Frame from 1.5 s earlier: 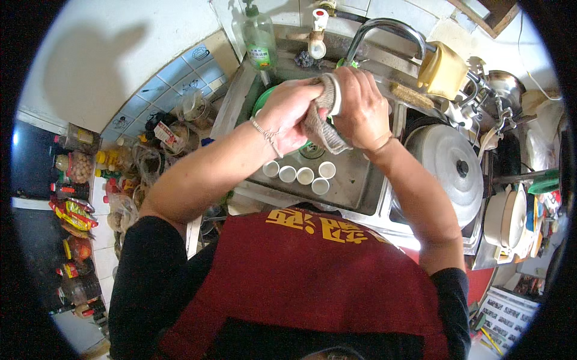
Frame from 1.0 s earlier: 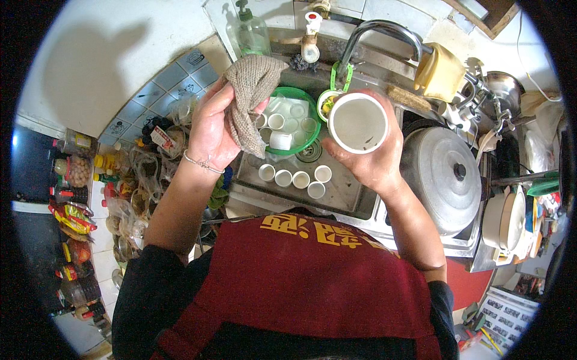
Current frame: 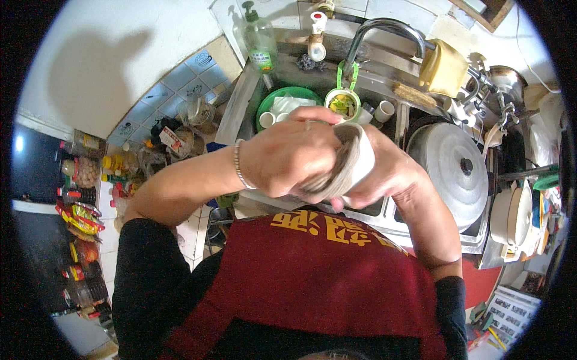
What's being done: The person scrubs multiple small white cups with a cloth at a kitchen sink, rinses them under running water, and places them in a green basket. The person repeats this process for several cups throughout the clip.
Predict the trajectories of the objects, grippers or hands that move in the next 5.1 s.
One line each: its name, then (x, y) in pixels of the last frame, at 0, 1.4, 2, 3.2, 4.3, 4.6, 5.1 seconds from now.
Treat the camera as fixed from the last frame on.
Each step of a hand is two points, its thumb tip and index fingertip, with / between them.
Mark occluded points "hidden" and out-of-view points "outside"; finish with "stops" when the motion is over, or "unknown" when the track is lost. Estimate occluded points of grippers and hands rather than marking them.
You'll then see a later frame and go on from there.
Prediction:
grey-brown knitted dishcloth: (334, 171) (306, 109) (274, 117) (326, 87) (317, 100) (299, 89) (282, 75)
small white cup with dark mark: (359, 157) (351, 103) (311, 122) (346, 97) (313, 123) (315, 107) (314, 107)
left hand: (318, 195)/(336, 167) (314, 90)/(306, 63) (303, 56)/(333, 77) (337, 78)/(325, 61) (324, 71)/(336, 87) (290, 60)/(328, 67) (259, 77)/(297, 69)
right hand: (349, 207)/(312, 162) (389, 95)/(324, 97) (355, 116)/(331, 112) (325, 124)/(322, 115) (321, 155)/(326, 142) (324, 151)/(319, 130) (312, 156)/(309, 130)

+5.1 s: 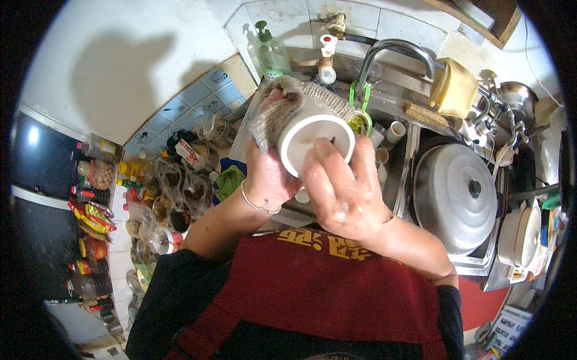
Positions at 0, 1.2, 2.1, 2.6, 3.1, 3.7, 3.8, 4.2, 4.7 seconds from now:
grey-brown knitted dishcloth: (288, 106) (295, 134) (306, 90) (303, 97) (242, 186) (254, 189) (255, 188) (263, 180) (297, 159)
small white cup with dark mark: (316, 139) (315, 131) (323, 128) (319, 141) (362, 187) (351, 203) stops
long white plastic spoon: hidden hidden hidden hidden (382, 172) (382, 172) (382, 172) (379, 167) (368, 167)
left hand: (267, 108)/(303, 100) (328, 150)/(315, 102) (322, 112)/(329, 82) (308, 99)/(317, 84) (243, 181)/(243, 177) (257, 188)/(252, 181) (259, 186)/(255, 180) (269, 180)/(269, 176) (300, 167)/(301, 160)
right hand: (315, 183)/(312, 160) (350, 117)/(324, 124) (362, 97)/(321, 99) (363, 106)/(324, 115) (357, 195)/(367, 182) (351, 203)/(357, 196) (360, 192)/(365, 190) (371, 174)/(385, 164) (375, 170)/(369, 170)

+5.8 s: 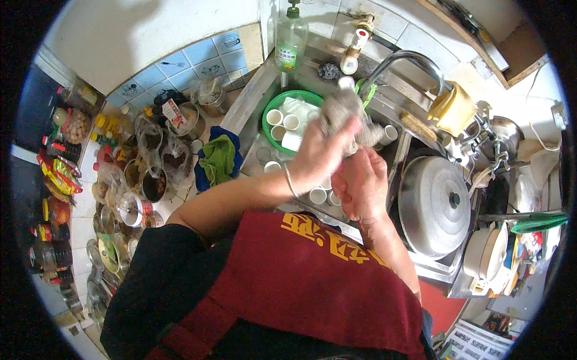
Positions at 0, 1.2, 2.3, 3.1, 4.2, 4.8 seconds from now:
grey-brown knitted dishcloth: (347, 119) (297, 83) (335, 98) (336, 125) (344, 137) (303, 154)
long white plastic spoon: (352, 112) (352, 137) (356, 129) (355, 137) (356, 113) (384, 120)
left hand: (351, 112)/(356, 115) (312, 101)/(307, 94) (327, 106)/(339, 96) (333, 120)/(335, 117) (343, 118)/(344, 114) (311, 144)/(306, 143)
right hand: (358, 146)/(342, 154) (381, 154)/(380, 166) (354, 163)/(360, 171) (370, 165)/(372, 162) (358, 115)/(344, 106) (386, 93)/(375, 103)

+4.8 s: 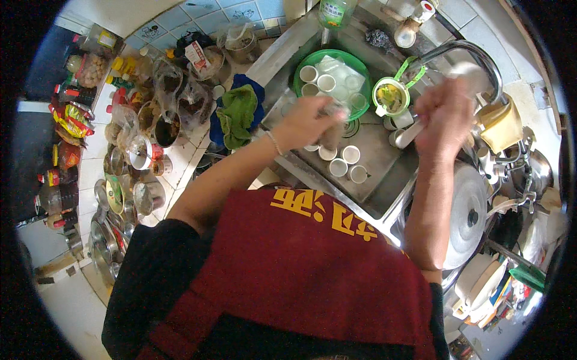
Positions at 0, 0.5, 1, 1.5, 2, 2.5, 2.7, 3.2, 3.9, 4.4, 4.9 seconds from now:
grey-brown knitted dishcloth: (332, 124) (304, 111) (316, 110) (313, 93) (329, 114) (331, 120) (322, 118) (358, 91) (380, 136) (401, 153) (403, 146)
small white cup: (397, 138) (397, 138) (397, 138) (399, 139) (372, 139) (396, 130) (404, 126) (409, 133) (408, 147) (431, 171) (416, 126)
left hand: (344, 115)/(338, 111) (305, 90)/(304, 95) (317, 90)/(314, 96) (312, 76)/(309, 80) (331, 95)/(328, 99) (335, 100)/(335, 104) (324, 97)/(324, 101) (350, 81)/(360, 76) (381, 125)/(392, 127) (383, 168)/(383, 161) (388, 134)/(394, 135)
right hand: (443, 83)/(428, 89) (298, 141)/(296, 139) (359, 148)/(368, 150) (384, 142)/(403, 141) (362, 146)/(375, 143) (401, 131)/(389, 123) (412, 125)/(400, 115) (395, 143)/(398, 111) (396, 148)/(405, 115) (398, 166)/(407, 129) (397, 138)/(403, 110)

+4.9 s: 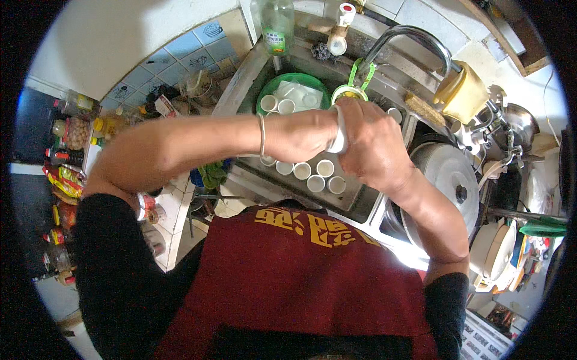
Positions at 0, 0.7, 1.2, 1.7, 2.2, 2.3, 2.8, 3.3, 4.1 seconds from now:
grey-brown knitted dishcloth: (348, 149) (350, 140) (346, 123) (340, 102) (338, 154) (335, 144) (328, 112) (331, 143) (283, 77)
small white cup: (341, 130) (353, 143) (342, 126) (348, 84) (330, 172) (334, 159) (340, 95) (334, 167) (364, 107)
left hand: (332, 143)/(339, 142) (323, 138)/(322, 134) (345, 133)/(349, 135) (344, 96)/(357, 98) (325, 139)/(327, 136) (314, 146)/(317, 143) (335, 93)/(348, 87) (318, 140)/(317, 138) (259, 56)/(286, 55)
right hand: (346, 143)/(343, 116) (344, 167)/(327, 135) (346, 127)/(346, 109) (353, 77)/(343, 54) (333, 191)/(315, 177) (331, 180)/(320, 161) (359, 100)/(344, 70) (335, 194)/(316, 167) (356, 121)/(356, 111)

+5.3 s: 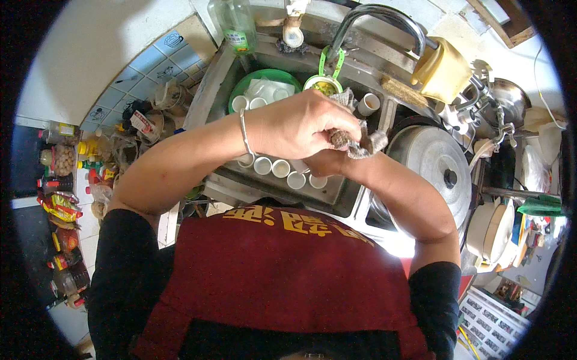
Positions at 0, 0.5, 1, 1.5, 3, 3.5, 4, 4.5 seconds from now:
grey-brown knitted dishcloth: (353, 130) (303, 90) (275, 89) (264, 106) (308, 182) (288, 167) (256, 105) (296, 112)
small white cup: (302, 166) (313, 145) (337, 119) (333, 142) (309, 200) (299, 156) (323, 126) hidden
left hand: (344, 151)/(354, 138) (290, 71)/(308, 76) (259, 79)/(278, 75) (272, 115)/(268, 92) (274, 183)/(273, 182) (299, 151)/(307, 156) (252, 120)/(255, 93) (312, 119)/(298, 100)
right hand: (305, 162)/(294, 151) (331, 141)/(316, 128) (332, 135)/(339, 101) (313, 158)/(326, 112) (308, 224)/(282, 192) (306, 161)/(298, 134) (308, 155)/(311, 123) (295, 136)/(316, 85)

